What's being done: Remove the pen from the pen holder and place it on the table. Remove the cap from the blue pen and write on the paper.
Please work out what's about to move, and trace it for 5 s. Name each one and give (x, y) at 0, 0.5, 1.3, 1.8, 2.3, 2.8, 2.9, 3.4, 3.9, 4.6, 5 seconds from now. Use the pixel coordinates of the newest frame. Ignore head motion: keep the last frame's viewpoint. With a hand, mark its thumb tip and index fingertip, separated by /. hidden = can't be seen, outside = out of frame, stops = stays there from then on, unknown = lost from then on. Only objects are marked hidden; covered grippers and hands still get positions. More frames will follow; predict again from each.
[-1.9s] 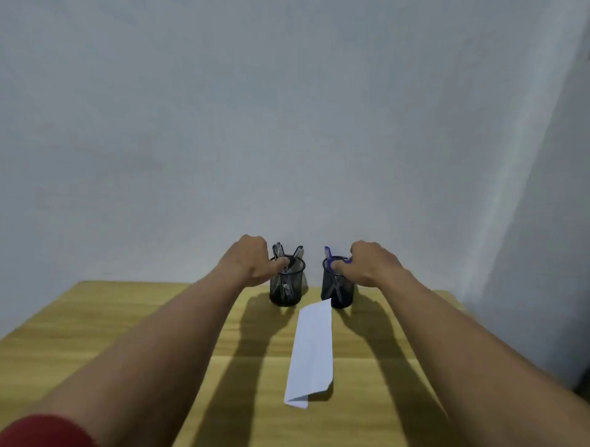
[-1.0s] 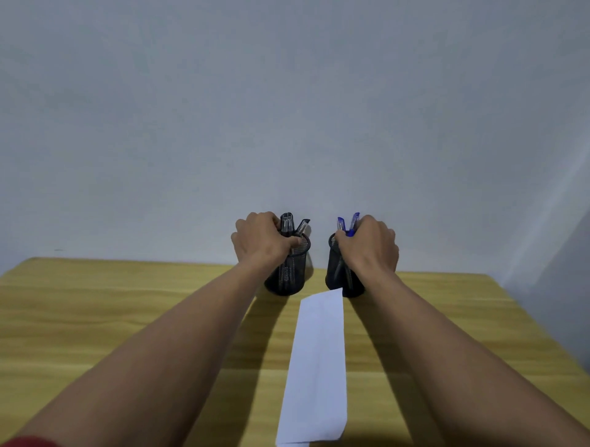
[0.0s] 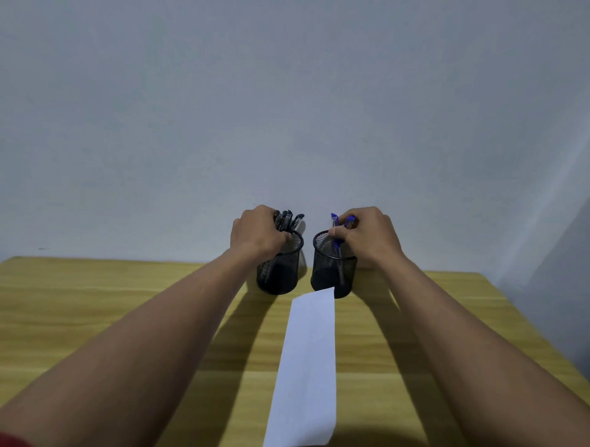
bunch of black pens: (281, 241) (287, 231) (85, 287) (30, 409) (19, 416) (14, 429) (13, 432) outside stops
blue pen: (343, 241) (351, 224) (217, 260) (153, 387) (153, 383) (156, 378) (174, 368) (212, 322) (287, 304) (385, 306) (330, 291)
blue pen: (337, 246) (341, 233) (194, 267) (124, 396) (114, 396) stops
black pen: (289, 239) (294, 229) (127, 274) (76, 390) (96, 389) stops
blue pen cap: (350, 219) (360, 204) (232, 205) (183, 283) (143, 347) (146, 349) (148, 359) (162, 325) (221, 314) (200, 314) (247, 313)
blue pen cap: (335, 220) (344, 204) (214, 211) (170, 284) (135, 340) stops
black pen cap: (298, 220) (305, 208) (151, 219) (102, 333) (126, 336) stops
left hand: (289, 235)/(276, 236) (298, 225)/(284, 228) (140, 255)/(138, 249) (94, 360)/(84, 358) (98, 363)/(87, 325) (142, 344)/(167, 332) (150, 342)/(170, 336) (174, 309)/(184, 308) (221, 307)/(232, 307) (187, 310)/(196, 312) (239, 306)/(247, 302)
right hand: (331, 229)/(334, 227) (337, 214)/(344, 215) (200, 226)/(234, 232) (140, 351)/(154, 359) (135, 363)/(156, 333) (152, 371)/(164, 377) (177, 366)/(175, 373) (212, 298)/(200, 318) (262, 300)/(255, 312) (358, 298)/(356, 310) (304, 289)/(295, 299)

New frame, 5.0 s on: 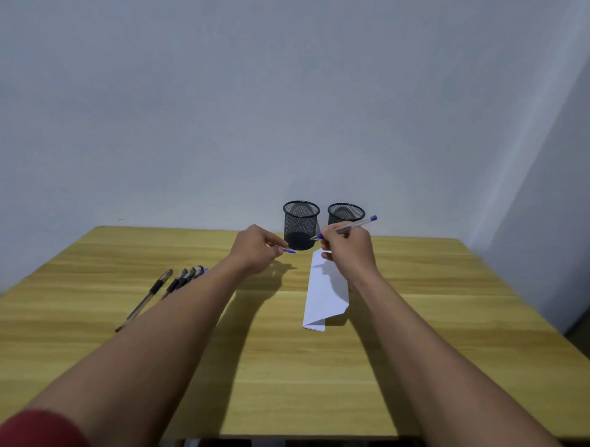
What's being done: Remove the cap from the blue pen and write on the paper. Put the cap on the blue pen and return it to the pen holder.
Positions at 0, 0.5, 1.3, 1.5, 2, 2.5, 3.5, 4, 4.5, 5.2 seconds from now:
blue pen: (344, 229) (346, 264) (344, 256) (344, 258) (342, 261) (347, 260) (354, 245) (355, 232) (354, 225) (353, 225)
blue pen cap: (287, 250) (302, 260) (305, 263) (305, 263) (305, 263) (305, 263) (306, 264) (306, 245) (320, 231) (320, 227)
left hand: (281, 246)/(285, 244) (300, 257)/(298, 254) (320, 295)/(311, 274) (320, 296)/(310, 273) (319, 297)/(308, 272) (320, 297)/(309, 272) (302, 258)/(295, 261) (301, 253)/(302, 248) (316, 237)/(317, 232) (313, 230)/(317, 228)
right hand: (327, 228)/(321, 235) (331, 263)/(326, 270) (327, 262)/(329, 269) (327, 266)/(329, 271) (322, 270)/(325, 273) (329, 270)/(331, 272) (336, 248)/(335, 255) (340, 229)/(340, 232) (340, 223)/(342, 225) (337, 223)/(335, 225)

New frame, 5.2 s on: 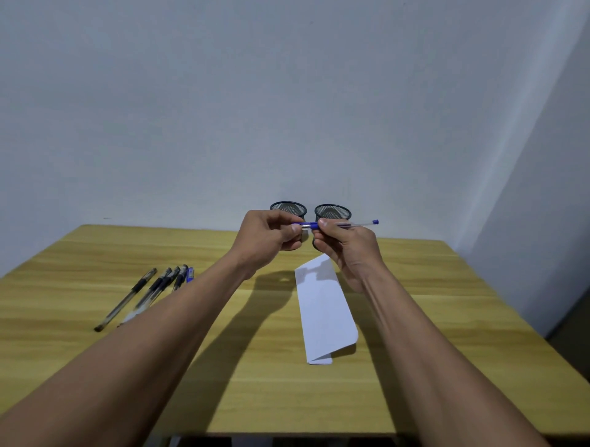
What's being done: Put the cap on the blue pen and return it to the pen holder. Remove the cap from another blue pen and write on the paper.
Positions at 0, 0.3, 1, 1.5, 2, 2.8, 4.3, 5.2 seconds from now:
blue pen: (336, 225) (333, 220) (364, 185) (343, 196) (329, 219) stops
blue pen: (189, 277) (189, 277) (189, 277) (189, 277) (189, 277) (189, 277) (322, 234) (318, 230)
blue pen cap: (302, 226) (298, 222) (368, 157) (349, 177) (323, 200) stops
blue pen cap: (190, 272) (190, 272) (190, 272) (190, 272) (190, 272) (190, 272) (288, 238) (285, 238)
left hand: (296, 229)/(300, 227) (295, 223)/(298, 222) (337, 219)/(326, 211) (339, 228)/(324, 219) (340, 228)/(324, 214) (202, 296)/(183, 289) (281, 238)/(286, 247) (280, 234)/(282, 242)
right hand: (319, 222)/(318, 224) (333, 218)/(328, 219) (362, 181)/(361, 176) (342, 192)/(343, 192) (339, 197)/(343, 188) (212, 267)/(202, 253) (300, 236)/(300, 238) (303, 230)/(302, 234)

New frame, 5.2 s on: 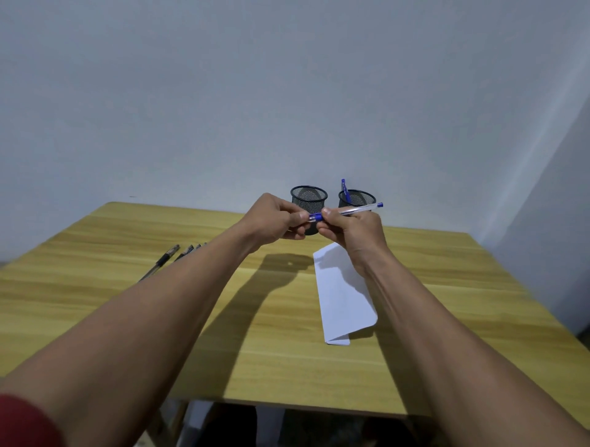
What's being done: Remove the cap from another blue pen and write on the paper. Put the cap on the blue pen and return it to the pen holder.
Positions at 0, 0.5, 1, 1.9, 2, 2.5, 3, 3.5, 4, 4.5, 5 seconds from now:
blue pen: (341, 212) (345, 235) (347, 251) (348, 254) (349, 252) (352, 255) (356, 254) (364, 229) (363, 222) stops
blue pen cap: (307, 219) (302, 239) (307, 248) (306, 248) (306, 248) (306, 248) (306, 248) (306, 248) (307, 237) (328, 226) (328, 221)
left hand: (302, 215)/(304, 223) (300, 239)/(300, 234) (297, 252)/(300, 248) (317, 290)/(313, 265) (318, 290)/(313, 266) (318, 291)/(314, 265) (319, 290)/(315, 266) (296, 257)/(299, 251) (299, 237)/(301, 239) (321, 224)/(325, 223) (321, 218)/(328, 219)
right hand: (326, 211)/(325, 215) (330, 237)/(327, 242) (332, 252)/(328, 255) (328, 255)/(331, 263) (327, 254)/(330, 262) (331, 260)/(334, 266) (336, 258)/(338, 264) (344, 233)/(344, 239) (346, 220)/(342, 225) (348, 213)/(350, 218) (343, 212)/(346, 215)

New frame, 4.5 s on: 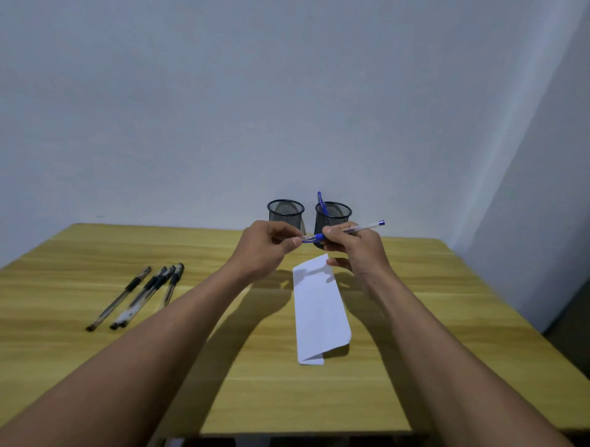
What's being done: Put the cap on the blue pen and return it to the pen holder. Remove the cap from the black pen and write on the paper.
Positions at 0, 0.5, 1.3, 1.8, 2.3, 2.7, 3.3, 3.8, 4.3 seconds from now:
blue pen: (343, 231) (341, 232) (345, 215) (357, 178) (332, 214) stops
black pen: (171, 290) (171, 290) (171, 290) (171, 290) (171, 290) (171, 290) (171, 290) (174, 303) (214, 253)
blue pen cap: (305, 241) (306, 235) (319, 204) (366, 154) (325, 197) stops
left hand: (298, 239)/(301, 238) (297, 233)/(305, 234) (309, 204)/(310, 203) (337, 224)/(317, 219) (343, 225)/(321, 214) (300, 227)/(287, 210) (182, 307)/(163, 304) (156, 311)/(160, 301) (202, 248)/(199, 236)
right hand: (324, 228)/(326, 232) (319, 227)/(322, 230) (347, 212)/(338, 216) (357, 175)/(357, 174) (346, 193)/(349, 187) (309, 198)/(309, 189) (189, 288)/(174, 276) (186, 285)/(179, 291) (230, 259)/(229, 258)

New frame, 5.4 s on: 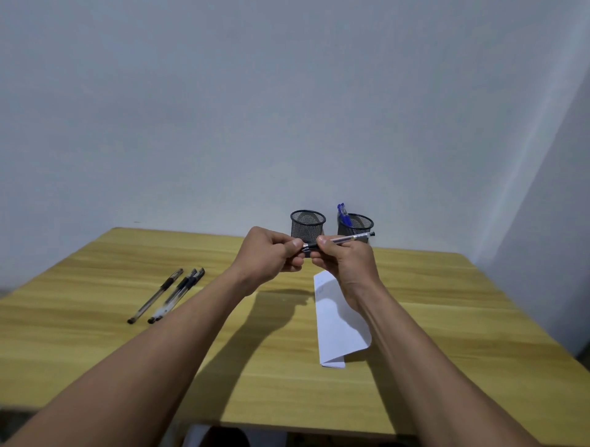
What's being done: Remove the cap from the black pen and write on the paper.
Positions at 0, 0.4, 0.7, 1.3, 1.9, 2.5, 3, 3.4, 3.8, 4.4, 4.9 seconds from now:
black pen: (336, 241) (338, 244) (342, 238) (336, 244) (341, 241) (352, 248) (342, 282) (347, 281) (348, 282) (346, 284) (349, 287)
black pen cap: (303, 247) (306, 250) (309, 243) (305, 249) (308, 245) (299, 253) (307, 271) stops
left hand: (298, 243)/(302, 251) (301, 244)/(304, 250) (300, 242)/(304, 241) (299, 249)/(301, 255) (301, 243)/(304, 247) (296, 253)/(298, 252) (303, 267)/(303, 265) (306, 297)/(304, 283) (316, 316)/(311, 288) stops
right hand: (318, 240)/(313, 244) (321, 241)/(317, 245) (326, 236)/(324, 238) (320, 243)/(317, 246) (323, 239)/(321, 243) (334, 249)/(331, 252) (331, 283)/(324, 285) (335, 284)/(329, 292) (328, 286)/(331, 294) (327, 290)/(330, 299) (329, 294)/(334, 301)

